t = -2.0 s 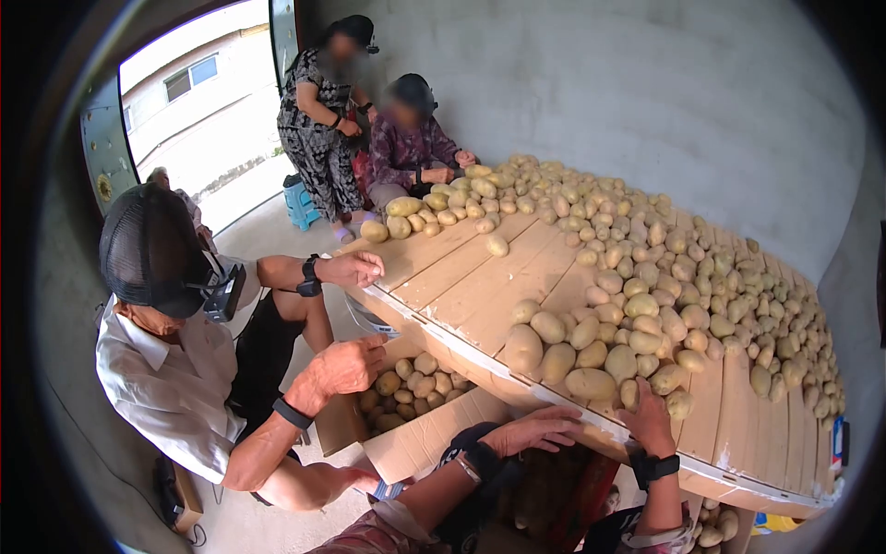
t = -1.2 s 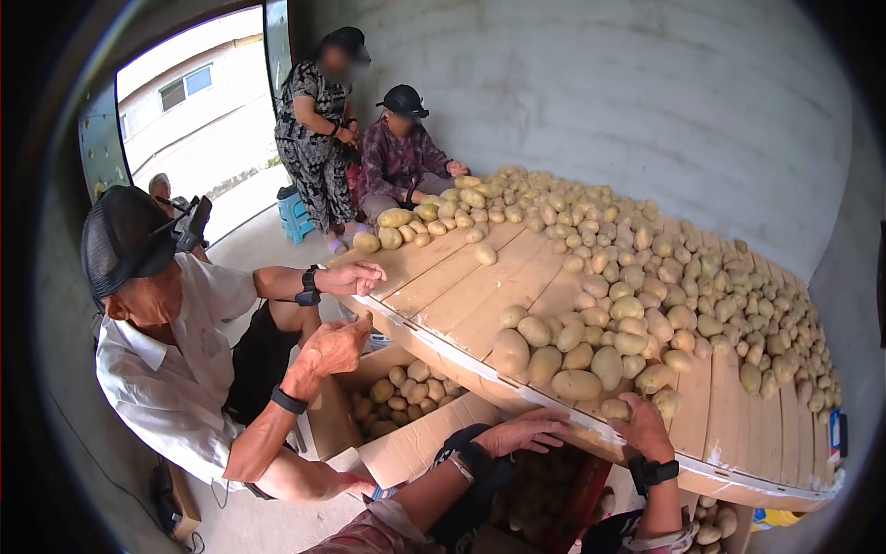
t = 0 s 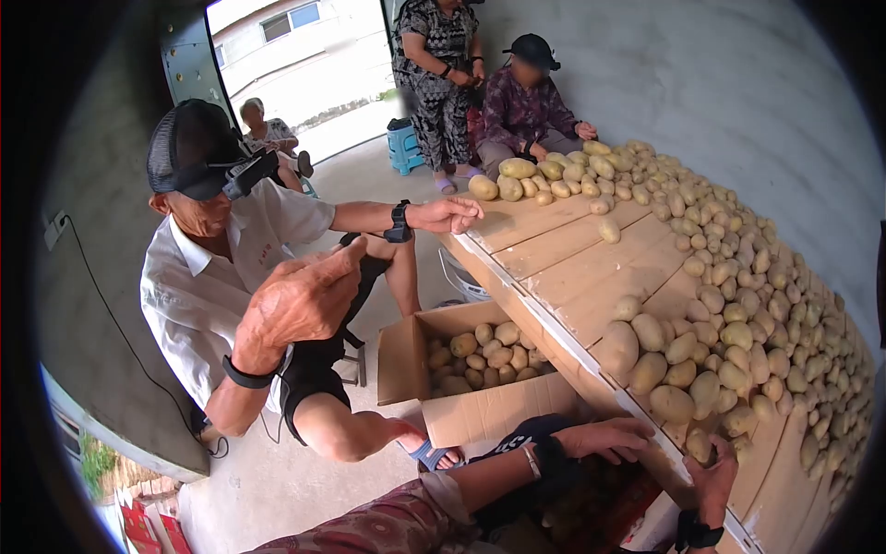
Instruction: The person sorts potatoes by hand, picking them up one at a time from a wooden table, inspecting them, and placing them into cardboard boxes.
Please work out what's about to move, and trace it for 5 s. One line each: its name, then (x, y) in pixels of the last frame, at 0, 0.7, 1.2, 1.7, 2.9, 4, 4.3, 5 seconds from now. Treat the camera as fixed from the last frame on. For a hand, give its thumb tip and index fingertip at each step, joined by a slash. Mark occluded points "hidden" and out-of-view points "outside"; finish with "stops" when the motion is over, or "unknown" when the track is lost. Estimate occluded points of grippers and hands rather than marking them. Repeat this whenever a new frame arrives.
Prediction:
left hand: (645, 440)/(651, 435) (645, 443)/(649, 432) (649, 446)/(656, 435) (646, 445)/(645, 442) (646, 434)/(645, 436) (646, 436)/(649, 437) (644, 431)/(648, 431) (637, 415)/(637, 418)
right hand: (690, 464)/(713, 440) (691, 468)/(716, 442) (693, 463)/(719, 439) (687, 469)/(712, 442) (687, 469)/(706, 441) (717, 466)/(720, 472) (735, 452)/(736, 455) (668, 421)/(682, 392)

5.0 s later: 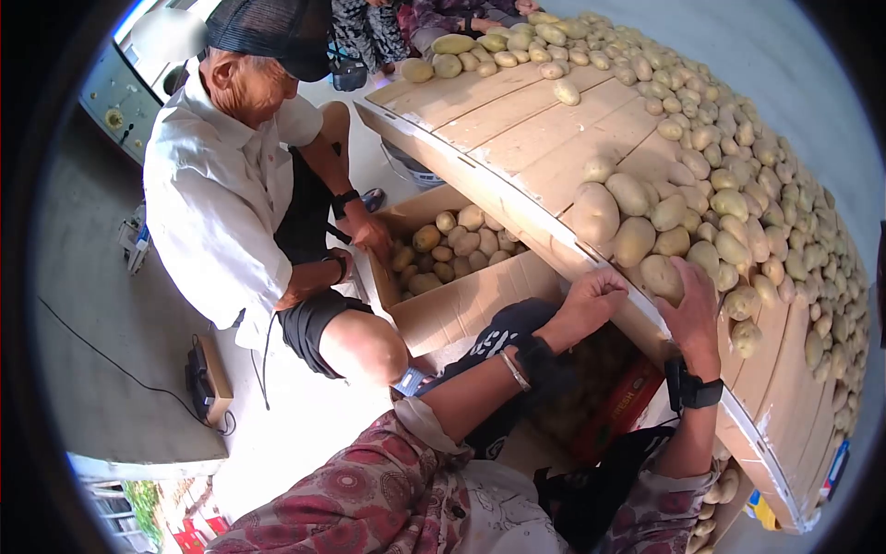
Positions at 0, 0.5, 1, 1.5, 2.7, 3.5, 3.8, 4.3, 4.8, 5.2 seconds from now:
large long potato: (660, 278) (665, 303) (629, 347) (631, 359) (611, 341) (558, 375) (545, 382) (545, 382) hidden hidden
left hand: (627, 292)/(628, 296) (633, 293)/(630, 291) (650, 317)/(649, 341) (642, 384)/(644, 377) (642, 356)/(634, 346) (565, 404)/(573, 401) (575, 378)/(583, 378) (649, 236)/(651, 233) (586, 191)/(589, 193) (596, 191)/(597, 193)
right hand: (665, 299)/(678, 264) (658, 325)/(677, 301) (643, 334)/(646, 314) (663, 319)/(640, 320) (807, 380)/(778, 365) (798, 390)/(766, 377) (802, 384)/(774, 373) (797, 339)/(780, 328) (695, 282)/(722, 252) (684, 278)/(707, 239)

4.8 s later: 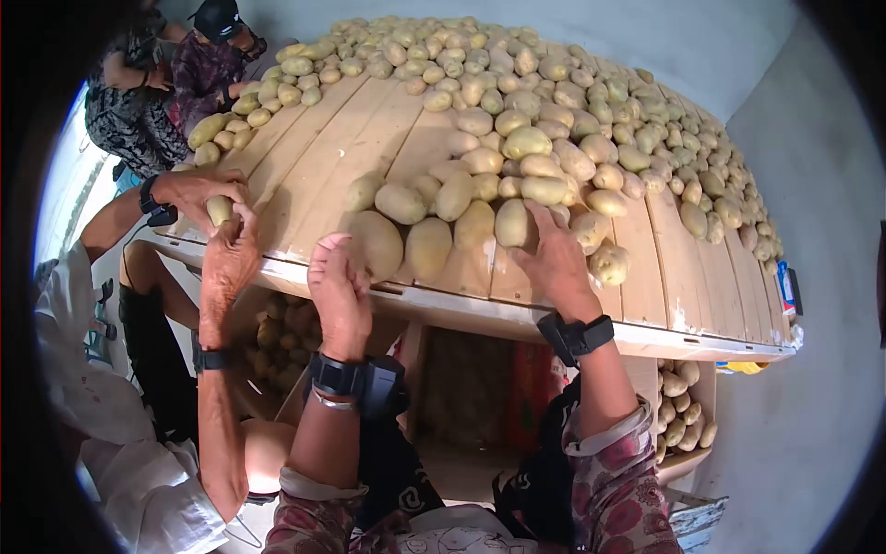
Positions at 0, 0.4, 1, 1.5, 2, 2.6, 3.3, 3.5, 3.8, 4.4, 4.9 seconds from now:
large pale oval potato: (514, 223) (514, 225) (536, 273) (522, 275) (534, 279) (538, 262) (533, 285) (535, 281) (544, 267) (549, 277) (483, 436)
left hand: (341, 239)/(346, 240) (352, 232)/(354, 234) (402, 231)/(403, 230) (427, 242)/(432, 241) (464, 260)/(467, 259) (503, 296)/(503, 286) (520, 316)/(518, 257) (515, 313)/(515, 254) (504, 305)/(508, 250) (442, 238)/(445, 224) (448, 237)/(450, 226)
right hand: (516, 251)/(531, 204) (501, 254)/(507, 200) (514, 300)/(515, 248) (505, 292)/(520, 238) (543, 279)/(542, 238) (526, 293)/(548, 233) (540, 261)/(540, 245) (530, 276)/(537, 251) (528, 297)/(549, 241) (536, 314)/(550, 280) (505, 450)/(492, 412)

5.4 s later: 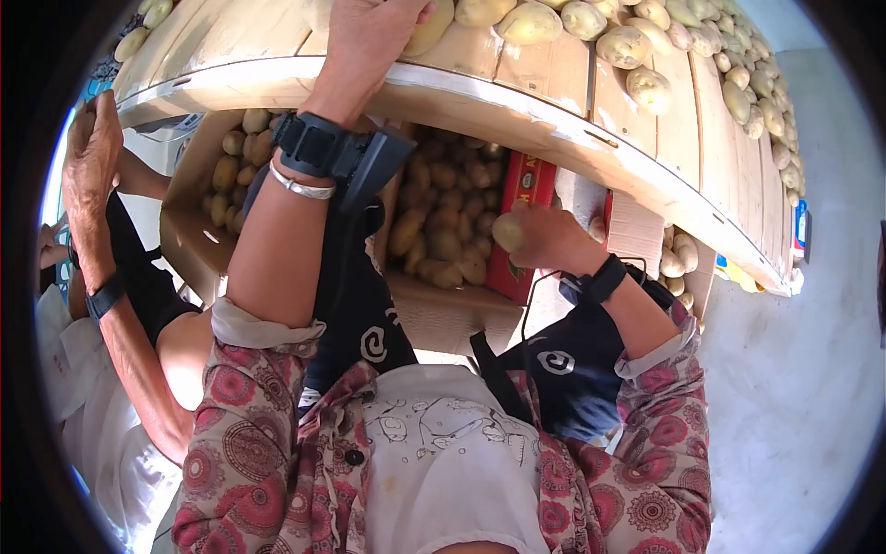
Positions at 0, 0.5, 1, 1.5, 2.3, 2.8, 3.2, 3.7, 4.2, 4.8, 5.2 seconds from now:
large pale oval potato: (509, 231) (417, 260) hidden hidden hidden hidden hidden hidden (418, 262) stops
knobby yellow potato: (648, 90) (648, 90) (648, 90) (649, 88) (531, 43) (496, 8) (603, 42) (503, 43) (528, 85) (510, 46) (565, 113)
left hand: outside outside (490, 9)/(492, 1) (586, 91)/(588, 94) outside/(564, 23) outside outside outside/(559, 8) outside outside/(560, 26) outside/(614, 11)
right hand: (518, 258)/(524, 223) (447, 280)/(441, 267) (707, 59)/(704, 56) (638, 89)/(661, 66) (670, 11)/outside (587, 23)/(509, 34) (685, 27)/outside (693, 34)/(625, 5) (599, 23)/(503, 35) (694, 60)/(638, 34) (648, 58)/(556, 47)

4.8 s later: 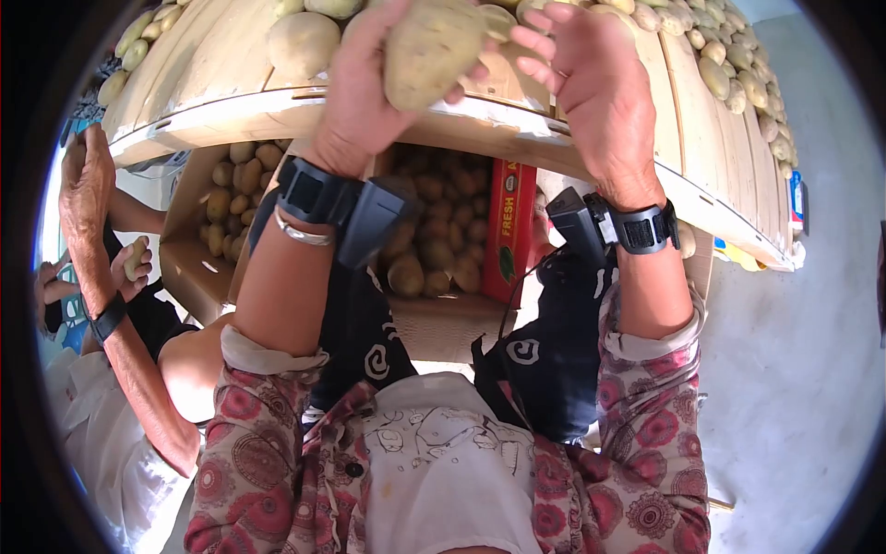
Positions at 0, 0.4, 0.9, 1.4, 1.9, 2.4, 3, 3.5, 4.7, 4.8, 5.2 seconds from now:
knobby yellow potato: (432, 50) (501, 105) (467, 199) hidden hidden hidden hidden hidden hidden hidden hidden
golden oval potato: (430, 12) (430, 12) (430, 12) (430, 12) (430, 12) (430, 12) (430, 12) (426, 11) (435, 31) (439, 40) (534, 49)
left hand: outside/(477, 20) outside outside outside/(270, 36) (230, 11)/(248, 44) (248, 28)/(231, 22) (375, 60)/(368, 13) (301, 31)/(291, 9) (489, 292)/(551, 201) (481, 309)/(545, 234) (474, 218)/(514, 163)
right hand: (615, 19)/(555, 9) (569, 30)/(479, 41) (574, 53)/(536, 45) (648, 30)/(622, 24) (637, 16)/(616, 11) (612, 3)/outside outside (405, 8)/outside (397, 23)/outside (406, 34)/(457, 5) (513, 50)/(559, 26)

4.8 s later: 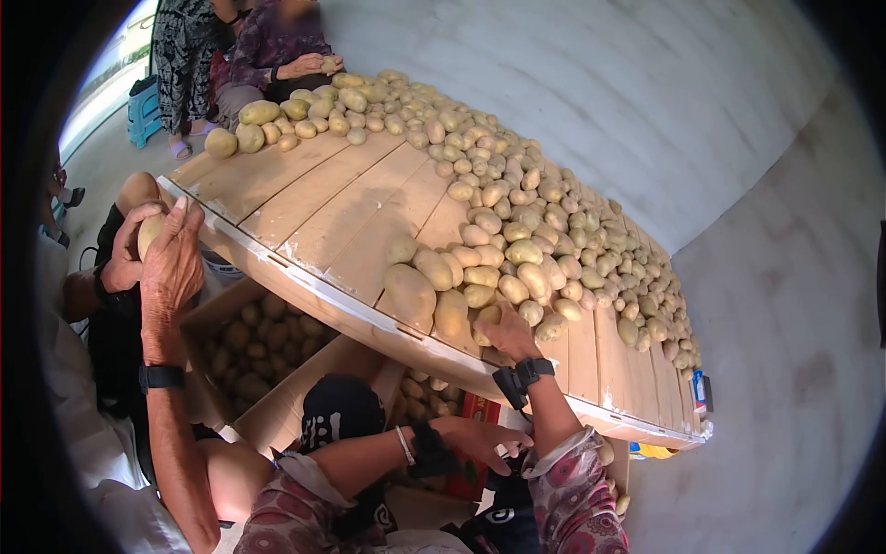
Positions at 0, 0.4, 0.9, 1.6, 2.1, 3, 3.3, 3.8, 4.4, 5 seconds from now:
pale greenish potato: hidden hidden (540, 355) (540, 366) (514, 378) (525, 357) (511, 353) (497, 352) (493, 344) (502, 352)
golden oval potato: (486, 325) (532, 341) (532, 338) (532, 338) (532, 338) (532, 333) (562, 334) (574, 357) (532, 342) (562, 355)
left hand: (509, 472)/(533, 442) (509, 432)/(524, 409) (502, 356)/(503, 350) (519, 367)/(519, 363) (519, 351)/(533, 368) (527, 351)/(535, 348) (521, 352)/(523, 336) (513, 347)/(523, 356) (509, 352)/(520, 339) (520, 350)/(535, 352)
right hand: (478, 323)/(500, 304) (524, 344)/(547, 327) (530, 359)/(544, 336) (556, 342)/(555, 348) (544, 347)/(527, 366) (530, 338)/(542, 322) (572, 336)/(569, 316) (598, 337)/(587, 333) (564, 333)/(546, 325) (588, 335)/(570, 334)

